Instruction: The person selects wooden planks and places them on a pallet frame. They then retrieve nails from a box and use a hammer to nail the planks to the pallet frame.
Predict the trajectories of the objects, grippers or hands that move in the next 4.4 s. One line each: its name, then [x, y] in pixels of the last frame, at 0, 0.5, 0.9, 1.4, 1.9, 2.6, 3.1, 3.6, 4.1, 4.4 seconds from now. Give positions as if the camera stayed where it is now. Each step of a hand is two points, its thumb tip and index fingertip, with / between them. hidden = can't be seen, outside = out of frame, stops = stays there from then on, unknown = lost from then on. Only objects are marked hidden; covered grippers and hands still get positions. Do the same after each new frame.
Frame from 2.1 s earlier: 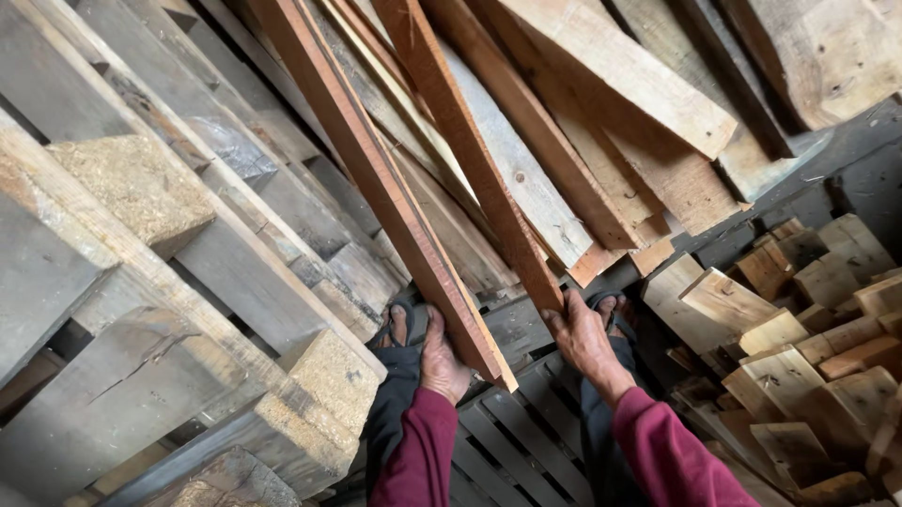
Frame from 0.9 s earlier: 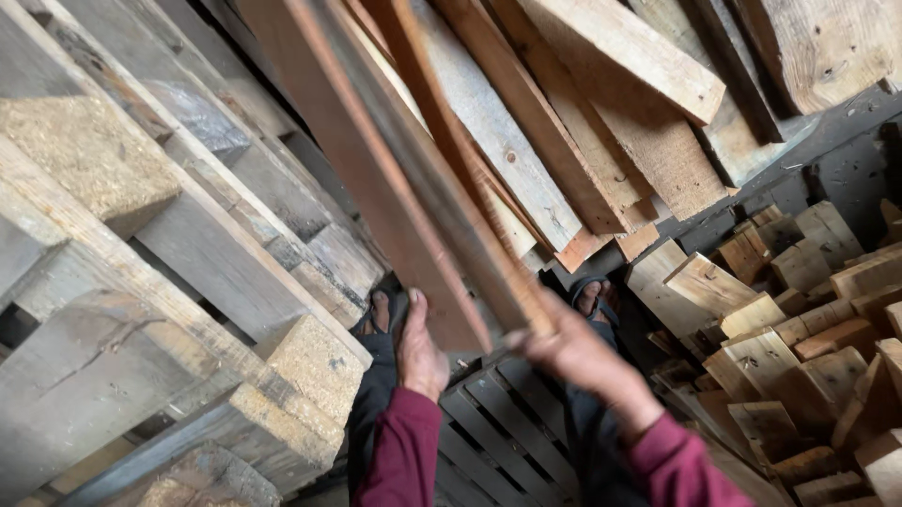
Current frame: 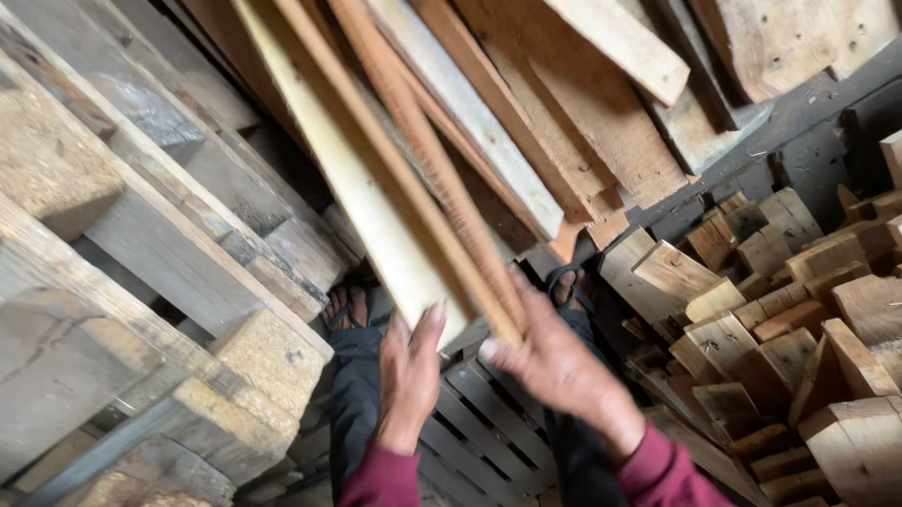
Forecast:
reddish-orange narrow plank: [423, 141] [395, 191] [371, 202] [344, 173] [346, 175] [364, 198] [367, 127] [346, 140] stops
tan speckled plank: [395, 162] [345, 169] [306, 169] [269, 136] [274, 130] [291, 151] [273, 71] [312, 133] [370, 231] [390, 235]
pale yellow plank: [352, 169] hidden hidden hidden hidden hidden [351, 152] [303, 133] [354, 232] [377, 236]
weathered grey-white plank: [472, 113] [472, 113] [452, 108] [424, 97] [424, 99] [413, 9] stops
orange plank: [458, 138] [458, 138] [458, 138] [458, 138] [463, 138] [469, 138] [518, 205] [604, 316] [535, 286] [432, 288]
left hand: [438, 310]/[436, 301] [400, 305]/[474, 264] [399, 362]/[445, 308] [372, 399]/[418, 336] [378, 385]/[424, 306] [388, 369]/[438, 301] [404, 345]/[473, 304] [443, 323]/[399, 303] [482, 426]/[489, 399] [472, 427]/[478, 394]
right hand: [477, 345]/[511, 263] [488, 340]/[491, 308] [487, 217]/[525, 167] [494, 262]/[534, 221] [498, 275]/[522, 210] [524, 229]/[535, 192] [559, 293]/[540, 289] [667, 348]/[651, 313] [589, 418]/[584, 357] [498, 431]/[507, 375]

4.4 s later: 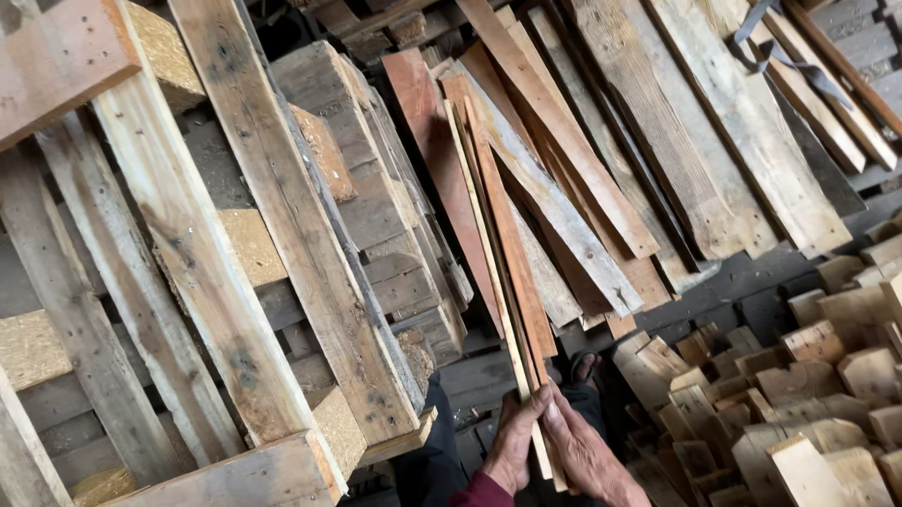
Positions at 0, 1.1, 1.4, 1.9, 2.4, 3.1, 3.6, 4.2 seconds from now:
tan speckled plank: [505, 289] hidden hidden hidden hidden hidden hidden [20, 389]
pale yellow plank: [496, 289] [445, 305] [472, 337] [510, 351] hidden hidden hidden hidden
orange plank: [524, 317] [478, 287] [488, 277] [534, 349] [498, 353] [222, 138] outside [67, 406]
cream-white plank: [547, 275] [549, 252] [589, 247] [565, 383] [508, 399] [143, 74] outside outside
left hand: [539, 389]/[536, 390] [509, 445]/[501, 410] [512, 382]/[533, 389] [544, 399]/[583, 390] [547, 391]/[586, 390] [341, 360]/[395, 347] outside [6, 401]/outside
right hand: [549, 405]/[552, 388] [564, 299]/[570, 298] [614, 316]/[620, 305] outside/[627, 490] [525, 330]/[552, 347] [444, 283]/[471, 248] [79, 327]/[94, 281] [184, 352]/[70, 283]

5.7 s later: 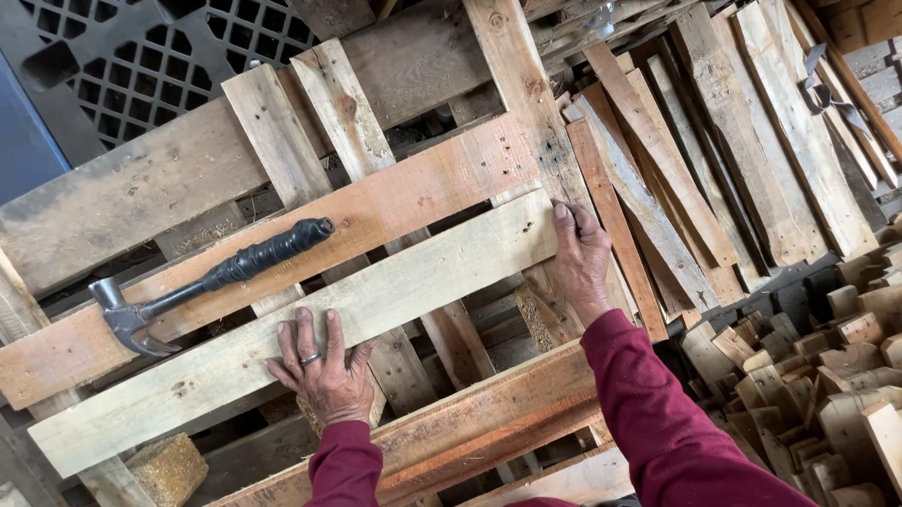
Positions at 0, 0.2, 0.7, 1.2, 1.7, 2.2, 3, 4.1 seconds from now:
tan speckled plank: [437, 422] [437, 422] [437, 422] [437, 422] [437, 422] [375, 450] [346, 390] [345, 370]
orange plank: [465, 453] [465, 453] [465, 453] [400, 484] outside [429, 506] stops
left hand: [379, 335]/[339, 304] [380, 340]/[344, 311] [386, 327]/[336, 296] [380, 482]/[357, 463] outside [354, 488]/[309, 426] [335, 432]/[289, 380] [342, 480]/[311, 421]
right hand: [555, 193]/[543, 189] [557, 197]/[544, 202] [549, 213]/[548, 202] [632, 388]/[628, 357] [640, 416]/[648, 397] [628, 331]/[638, 319] [581, 287]/[595, 268] [601, 342]/[601, 326]

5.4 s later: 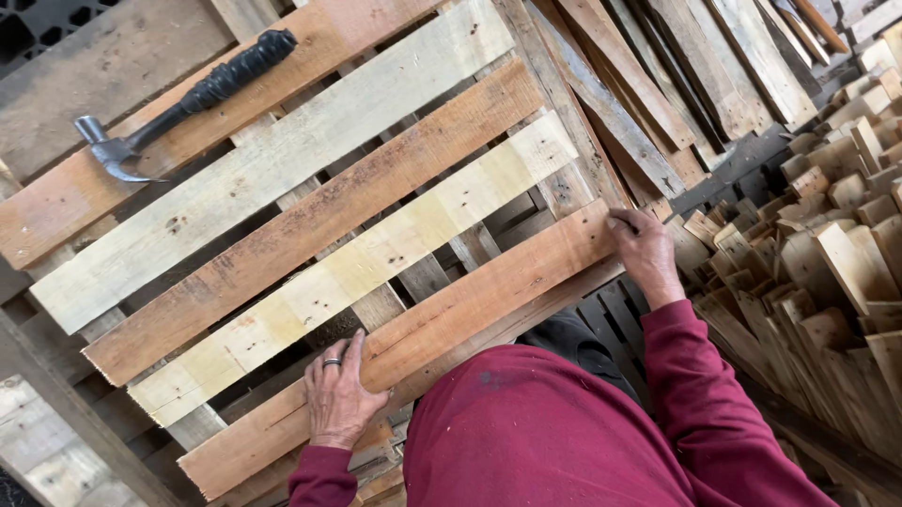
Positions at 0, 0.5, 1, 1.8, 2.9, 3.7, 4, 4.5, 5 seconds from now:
pale yellow plank: [364, 265] [364, 265] [364, 265] [381, 254] [369, 255] stops
orange plank: [416, 338] [397, 308] [399, 314] [437, 300] stops
left hand: [392, 393]/[356, 325] [371, 367]/[329, 319] [367, 372]/[327, 327] [531, 203]/[511, 145] [483, 165]/[457, 115] [491, 167]/[469, 124] [452, 110]/[415, 64] [455, 96]/[419, 51] [476, 106]/[464, 72]
right hand: [607, 213]/[609, 204] [576, 174]/[578, 166] [587, 179]/[585, 174] [559, 152]/[562, 144] [520, 125]/[525, 112] [530, 122]/[530, 118] [501, 64]/[503, 59] [497, 38]/[497, 35] [586, 125]/[577, 126]

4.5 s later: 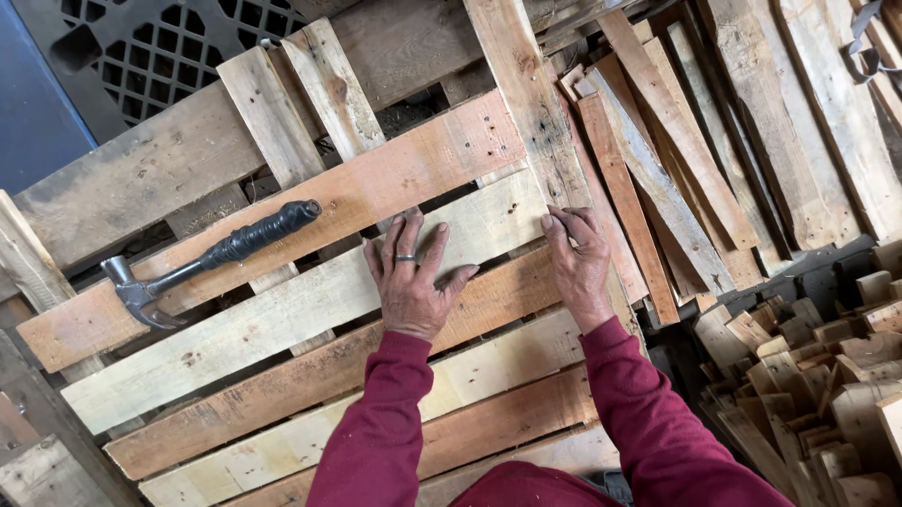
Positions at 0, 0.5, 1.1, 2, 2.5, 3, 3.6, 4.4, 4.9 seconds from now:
orange plank: [437, 437] [437, 437] [396, 448] [394, 432] [394, 427] [415, 364] [343, 380] stops
cream-white plank: [313, 300] [171, 297] stops
left hand: [484, 262]/[451, 212] [503, 289]/[494, 259] [516, 445]/[493, 388] [491, 435]/[466, 379] [492, 429]/[437, 395] [384, 463]/[341, 458] outside outside outside
right hand: [539, 207]/[541, 196] [625, 311]/[617, 299] [609, 374]/[611, 359] [608, 367]/[603, 358] [614, 363]/[614, 346] [585, 337]/[593, 322] [293, 366]/[300, 349] outside outside

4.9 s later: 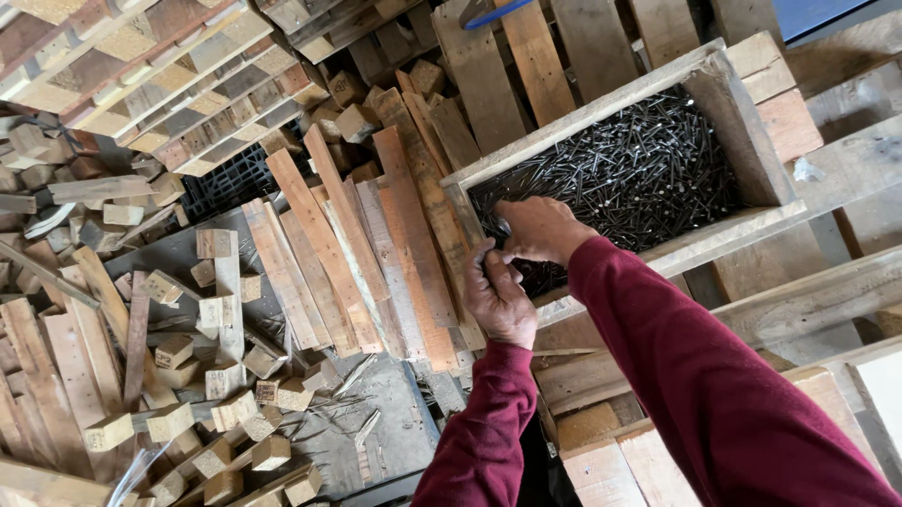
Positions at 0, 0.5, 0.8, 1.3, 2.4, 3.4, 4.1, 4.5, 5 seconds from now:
handful of dark nails: [505, 237] [592, 230] [562, 218] [541, 217] [551, 211] [565, 204] [533, 216] [542, 225] [544, 234]
left hand: [492, 246]/[494, 232] [581, 167]/[577, 174] [531, 154]/[567, 161] [502, 150]/[535, 169] [520, 162]/[544, 168] [553, 152]/[563, 160] [481, 163]/[507, 172] [507, 175]/[528, 170] [527, 176]/[551, 191]
right hand: [495, 258]/[497, 218] [575, 218]/[580, 204] [609, 188]/[594, 164] [562, 260]/[580, 227] [621, 204]/[627, 162] [605, 205]/[608, 201] [580, 232]/[588, 230] [589, 225]/[593, 224] [596, 205]/[590, 197]

